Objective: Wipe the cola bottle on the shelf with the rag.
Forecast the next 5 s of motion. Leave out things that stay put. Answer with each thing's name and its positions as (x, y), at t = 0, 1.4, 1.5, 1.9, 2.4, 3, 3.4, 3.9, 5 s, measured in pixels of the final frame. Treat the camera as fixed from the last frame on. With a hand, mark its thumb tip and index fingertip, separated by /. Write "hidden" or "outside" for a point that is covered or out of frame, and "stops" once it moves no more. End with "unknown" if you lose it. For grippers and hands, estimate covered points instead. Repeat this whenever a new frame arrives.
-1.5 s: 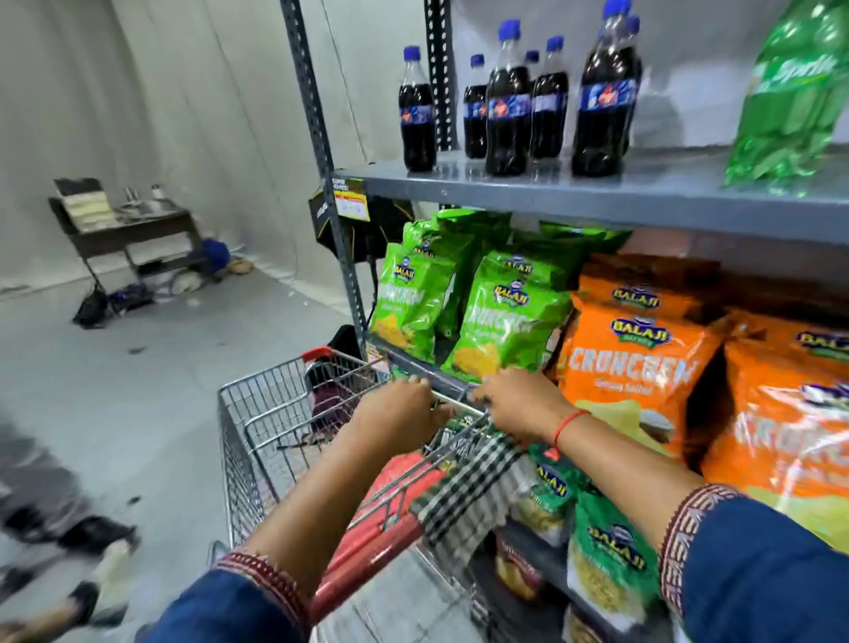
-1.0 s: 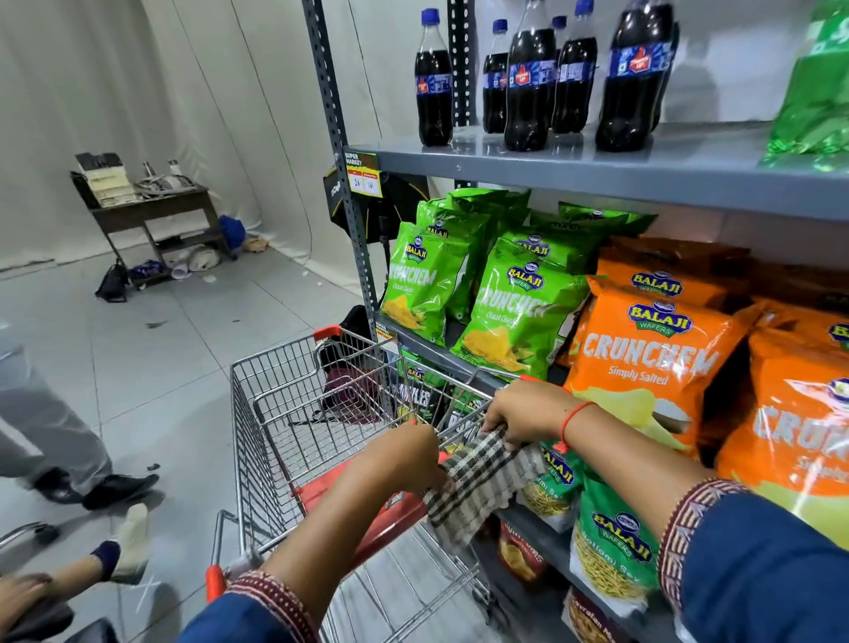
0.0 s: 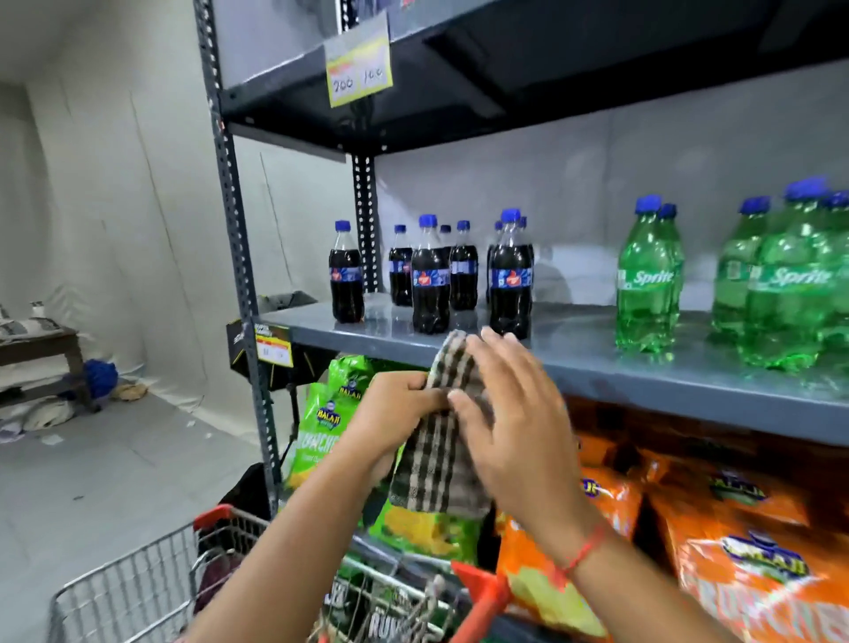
checkered cloth rag: (442, 437) (431, 310) (432, 311) (433, 313) (431, 302) (432, 309) (433, 302) (430, 311) (434, 301)
left hand: (459, 395)/(458, 404) (436, 212)/(446, 219) stops
right hand: (445, 399)/(463, 336) (398, 308)/(425, 272) (405, 313)/(420, 272) (416, 295)/(415, 271) (418, 299)/(412, 283) (413, 288)/(394, 256) (413, 291)/(390, 265) (415, 307)/(393, 294) (431, 296)/(406, 278)

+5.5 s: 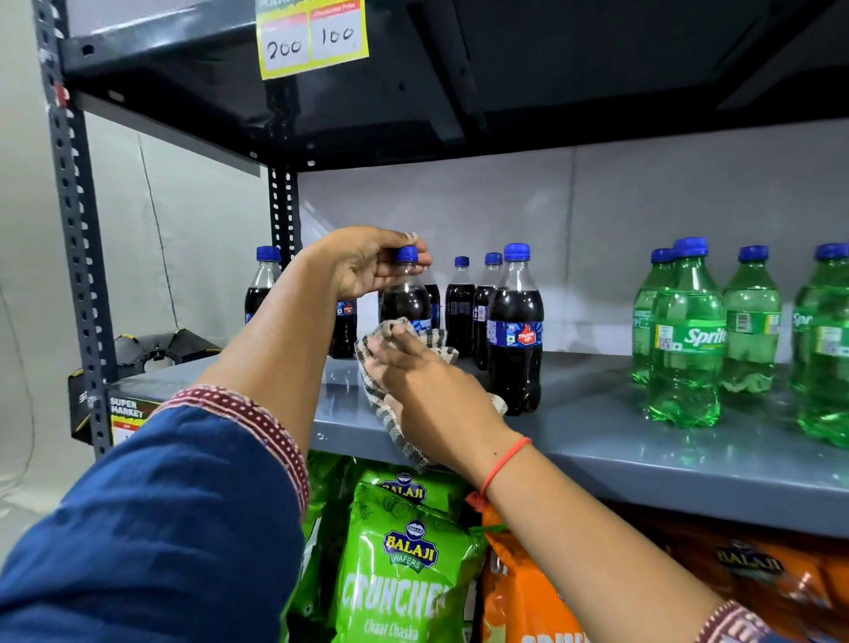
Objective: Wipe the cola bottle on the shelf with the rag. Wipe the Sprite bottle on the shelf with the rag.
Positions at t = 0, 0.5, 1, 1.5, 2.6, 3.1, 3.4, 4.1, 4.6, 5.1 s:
checkered cloth rag: (411, 391) (480, 420) (521, 383) (534, 366) (518, 369) (521, 362) (514, 397) (658, 408) (681, 368) (673, 370)
left hand: (412, 243)/(426, 253) (409, 188)/(412, 194) (536, 236)/(537, 250) (533, 238)/(539, 251) (532, 238)/(539, 252) (533, 238)/(541, 252) (536, 238)/(544, 250) (623, 145)/(624, 149) (713, 233)/(717, 244) (708, 236)/(715, 246)
right hand: (400, 391)/(361, 353) (485, 401)/(437, 378) (529, 362)/(485, 324) (528, 339)/(482, 321) (499, 361)/(487, 312) (503, 349)/(494, 303) (496, 395)/(482, 344) (655, 415)/(609, 340) (718, 376)/(657, 328) (705, 364)/(658, 318)

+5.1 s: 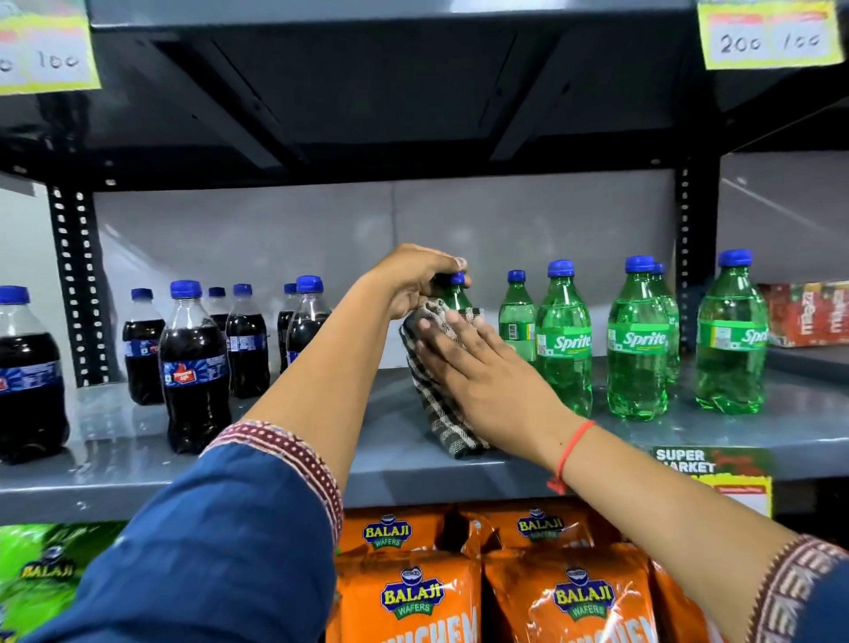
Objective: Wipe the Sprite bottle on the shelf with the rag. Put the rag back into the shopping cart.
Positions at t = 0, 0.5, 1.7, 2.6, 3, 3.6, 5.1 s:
checkered cloth rag: (443, 381) (456, 374) (455, 382) (478, 484) (416, 537) outside outside
left hand: (463, 267)/(470, 274) (463, 266)/(472, 275) (461, 263)/(472, 272) (435, 452)/(435, 438) (385, 472)/(391, 474) outside outside
right hand: (461, 373)/(433, 336) (455, 369)/(443, 323) (476, 391)/(439, 337) (459, 493)/(459, 369) outside/(451, 589) outside outside

